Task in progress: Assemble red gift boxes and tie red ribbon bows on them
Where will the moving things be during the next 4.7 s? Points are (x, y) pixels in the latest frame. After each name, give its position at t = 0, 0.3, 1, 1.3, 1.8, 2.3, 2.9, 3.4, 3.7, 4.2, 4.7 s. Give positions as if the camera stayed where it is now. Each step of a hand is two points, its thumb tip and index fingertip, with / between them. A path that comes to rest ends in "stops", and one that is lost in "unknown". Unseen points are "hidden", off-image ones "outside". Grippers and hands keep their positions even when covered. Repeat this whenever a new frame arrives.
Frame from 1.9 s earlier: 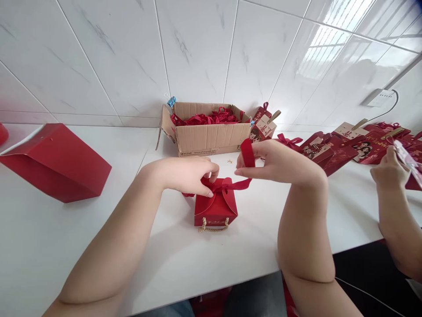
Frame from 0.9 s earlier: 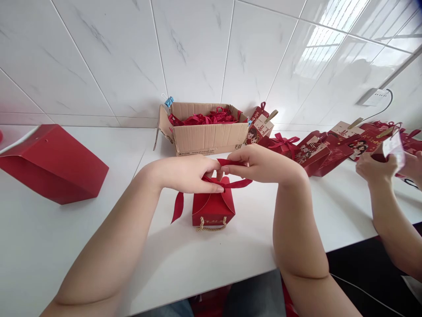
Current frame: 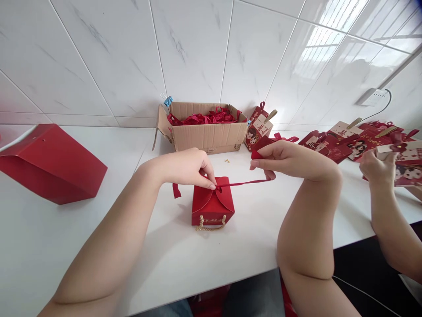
small red gift box with rope handles: (213, 203) (213, 202) (213, 202) (213, 201) (214, 192) (216, 192) (215, 192) stops
left hand: (215, 188)/(211, 190) (211, 188)/(207, 182) (201, 198)/(193, 182) (199, 198)/(189, 184) (199, 188)/(186, 177) (212, 190)/(190, 181) (215, 180)/(199, 182) (207, 186)/(199, 187) (206, 185)/(198, 185) (206, 182)/(197, 181) (205, 184)/(197, 185)
right hand: (248, 167)/(263, 176) (249, 167)/(268, 175) (259, 163)/(262, 172) (264, 168)/(271, 177) (265, 155)/(268, 166) (234, 165)/(232, 167) (228, 181)/(234, 182) (225, 183)/(236, 183) (230, 188)/(240, 186) (233, 189)/(240, 187) (242, 193)/(245, 194)

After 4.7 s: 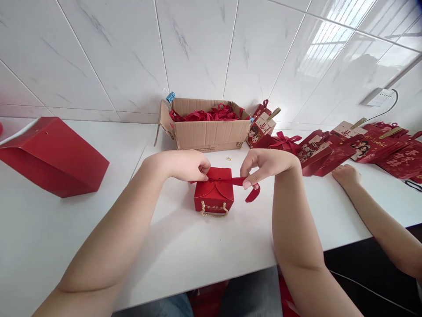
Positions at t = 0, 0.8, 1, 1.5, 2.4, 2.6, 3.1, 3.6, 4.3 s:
red satin ribbon: (218, 180) (227, 175) (227, 175) (225, 178) (224, 177) (223, 177) (222, 177) (223, 173) (226, 173)
left hand: (206, 181)/(198, 182) (209, 182)/(199, 181) (213, 184)/(199, 179) (240, 169)/(227, 168) (232, 164)/(227, 166) (231, 164)/(226, 167) (230, 166)/(224, 163) (217, 179)/(209, 178) (216, 172)/(213, 175)
right hand: (244, 190)/(247, 191) (233, 175)/(224, 165) (230, 175)/(222, 165) (228, 178)/(221, 169) (225, 175)/(224, 167) (226, 174)/(222, 169) (223, 177)/(223, 178) (222, 179)/(223, 181) (224, 178)/(231, 180)

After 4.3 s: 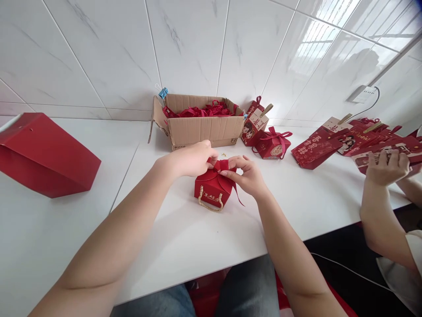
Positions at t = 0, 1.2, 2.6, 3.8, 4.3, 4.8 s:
left hand: (212, 166)/(209, 170) (221, 171)/(214, 176) (230, 170)/(211, 179) (230, 163)/(213, 172) (226, 162)/(221, 165) (225, 173)/(219, 168)
right hand: (220, 172)/(227, 174) (225, 170)/(225, 172) (222, 176)/(218, 180) (222, 167)/(230, 152) (223, 167)/(222, 173) (219, 173)/(218, 175)

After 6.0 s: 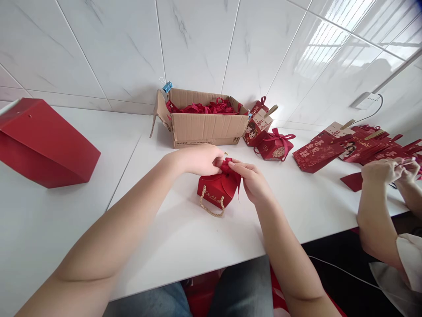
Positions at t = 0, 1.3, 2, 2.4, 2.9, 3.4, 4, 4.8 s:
small red gift box with rope handles: (218, 187) (218, 187) (219, 187) (206, 189) stops
red satin ribbon: (227, 168) (229, 170) (227, 170) (208, 173) (205, 176) (204, 174) (202, 174) (200, 175)
left hand: (220, 174)/(215, 171) (219, 170)/(217, 172) (216, 169)/(211, 172) (201, 168)/(201, 169) (197, 173)/(195, 173) (197, 171)/(195, 169) (193, 169)/(190, 168) (191, 167)/(189, 167)
right hand: (229, 164)/(229, 176) (238, 169)/(236, 161) (238, 188)/(225, 169) (223, 168)/(218, 169) (214, 173)/(212, 162) (225, 170)/(209, 170) (228, 173)/(208, 176) (228, 174)/(205, 171)

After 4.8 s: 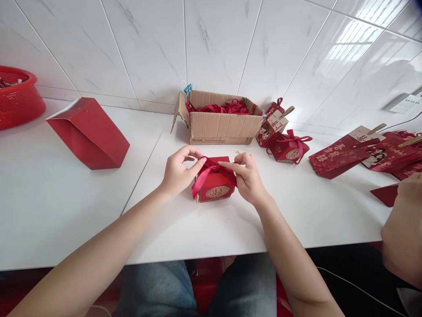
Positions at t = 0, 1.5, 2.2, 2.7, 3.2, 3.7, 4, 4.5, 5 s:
red satin ribbon: (212, 166) (211, 166) (210, 165) (209, 165) (218, 168) (217, 169) (224, 169) (220, 169) (220, 166)
left hand: (205, 159)/(203, 159) (202, 158)/(199, 157) (202, 160)/(204, 161) (200, 159)/(201, 161) (209, 168)/(208, 167) (210, 170)/(211, 172) (218, 183)/(223, 174) (220, 185)/(231, 177) (217, 183)/(223, 182)
right hand: (238, 168)/(217, 163) (239, 167)/(217, 164) (235, 171)/(217, 167) (235, 174)/(217, 166) (236, 165)/(229, 156) (234, 164)/(234, 158) (231, 163)/(232, 160) (226, 165)/(228, 162) (227, 169)/(223, 162)

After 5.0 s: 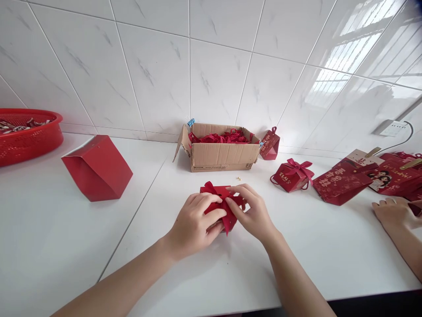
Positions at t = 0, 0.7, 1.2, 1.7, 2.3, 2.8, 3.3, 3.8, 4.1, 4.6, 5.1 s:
small red gift box with rope handles: (220, 209) (219, 210) (222, 212) (222, 212) (222, 212) (221, 212) (216, 220) stops
red satin ribbon: (223, 197) (222, 195) (226, 199) (225, 200) (227, 200) (227, 200) (221, 207) (219, 207) stops
left hand: (220, 216)/(226, 215) (213, 207)/(215, 209) (215, 218)/(219, 228) (212, 208)/(207, 216) (217, 219)/(224, 225) (217, 226)/(223, 237) (212, 187)/(213, 190) (218, 192)/(215, 196) (220, 196)/(214, 198) (218, 194)/(212, 198) (217, 194)/(212, 197)
right hand: (230, 200)/(225, 193) (236, 207)/(220, 194) (238, 205)/(223, 197) (237, 205)/(222, 197) (238, 204)/(222, 196) (237, 204)/(222, 196) (236, 209)/(217, 204) (233, 208)/(223, 198) (231, 212)/(223, 203) (232, 213)/(224, 206) (234, 210)/(225, 207)

